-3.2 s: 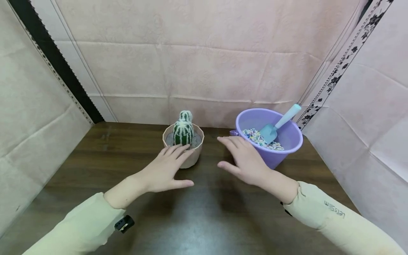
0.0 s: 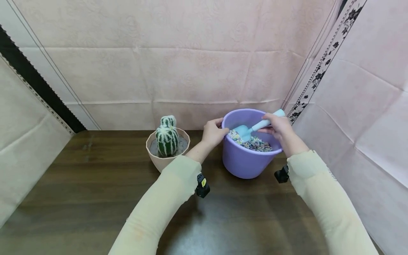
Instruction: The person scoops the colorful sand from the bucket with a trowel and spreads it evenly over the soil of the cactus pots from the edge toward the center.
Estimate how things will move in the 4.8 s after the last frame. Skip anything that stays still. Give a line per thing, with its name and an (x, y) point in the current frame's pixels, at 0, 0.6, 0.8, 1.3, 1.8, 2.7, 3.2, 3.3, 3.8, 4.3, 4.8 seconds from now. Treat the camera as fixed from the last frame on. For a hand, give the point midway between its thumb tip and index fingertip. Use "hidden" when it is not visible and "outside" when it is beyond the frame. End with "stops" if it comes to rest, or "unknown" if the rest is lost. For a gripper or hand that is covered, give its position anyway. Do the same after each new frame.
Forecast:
light blue trowel: (255, 127) (262, 123) (264, 123) (267, 122) (268, 121) (258, 117) (251, 117) (249, 117) (233, 116) (218, 117) (208, 119)
left hand: (224, 124) (224, 124) (225, 123) (219, 124) (201, 136) (139, 126) (147, 141) stops
right hand: (263, 118) (272, 113) (275, 113) (280, 113) (281, 111) (272, 108) (265, 108) (263, 108) (247, 107) (231, 105) (219, 107)

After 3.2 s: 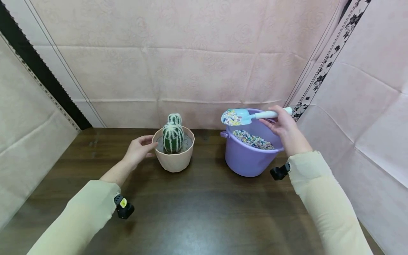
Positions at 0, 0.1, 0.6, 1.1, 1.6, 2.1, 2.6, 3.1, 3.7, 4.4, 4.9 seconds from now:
light blue trowel: (256, 115) (253, 116) (239, 115) (225, 116) (215, 118) (212, 118) (209, 113) (216, 108) (266, 103) (279, 113) (276, 124)
left hand: (154, 138) (155, 139) (155, 138) (155, 138) (156, 138) (156, 138) (156, 138) (149, 137) (199, 147) (227, 123) (228, 123)
right hand: (268, 108) (267, 108) (250, 107) (235, 104) (224, 106) (219, 106) (215, 101) (222, 97) (278, 93) (289, 104) (278, 117)

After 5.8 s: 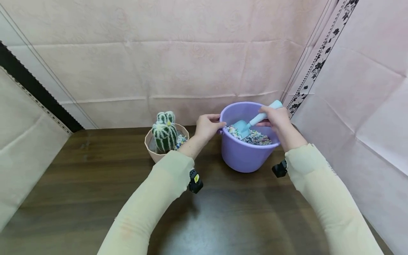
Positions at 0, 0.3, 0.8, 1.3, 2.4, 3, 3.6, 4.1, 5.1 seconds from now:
light blue trowel: (255, 120) (256, 117) (257, 117) (261, 115) (257, 108) (240, 107) (235, 107) (232, 108) (223, 112)
left hand: (222, 119) (223, 119) (222, 119) (221, 118) (192, 140) (169, 152) (142, 143) (148, 142) (148, 135)
right hand: (262, 110) (266, 108) (267, 107) (274, 106) (270, 99) (254, 97) (247, 98) (244, 99) (235, 103)

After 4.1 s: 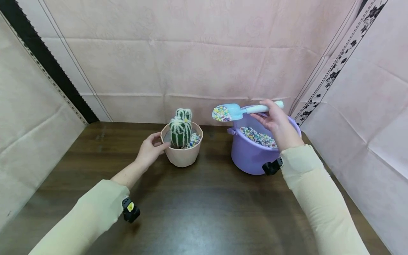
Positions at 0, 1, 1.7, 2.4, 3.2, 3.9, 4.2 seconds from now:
light blue trowel: (247, 110) (238, 114) (227, 114) (221, 112) (227, 104) (267, 103) (282, 105)
left hand: (164, 138) (163, 131) (164, 131) (164, 131) (159, 130) (196, 135) (224, 130)
right hand: (259, 103) (250, 106) (238, 102) (229, 101) (235, 93) (279, 92) (295, 95)

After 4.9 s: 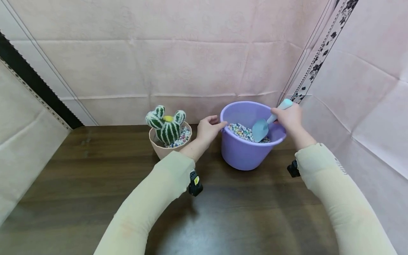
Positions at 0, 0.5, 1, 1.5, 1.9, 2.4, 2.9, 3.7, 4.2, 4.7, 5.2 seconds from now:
light blue trowel: (271, 119) (260, 126) (255, 120) (256, 117) (260, 115) (263, 114) (265, 112) (262, 110) (259, 109) (252, 109) (243, 111)
left hand: (221, 119) (223, 119) (223, 119) (223, 119) (223, 119) (222, 120) (206, 135) (154, 138) (151, 139) (151, 137) (154, 133)
right hand: (275, 110) (261, 117) (263, 110) (267, 108) (272, 106) (277, 105) (278, 103) (275, 101) (271, 100) (265, 102) (257, 102)

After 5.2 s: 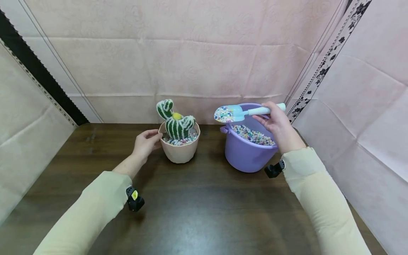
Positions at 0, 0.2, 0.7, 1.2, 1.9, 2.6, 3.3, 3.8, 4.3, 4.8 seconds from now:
light blue trowel: (249, 113) (244, 113) (232, 112) (225, 110) (222, 110) (219, 110) (219, 106) (242, 102) (266, 103) (276, 116)
left hand: (159, 132) (160, 133) (161, 130) (161, 130) (161, 130) (161, 129) (159, 129) (167, 133) (206, 134) (224, 120)
right hand: (263, 105) (257, 105) (243, 103) (235, 100) (231, 100) (225, 100) (225, 97) (252, 92) (279, 94) (281, 107)

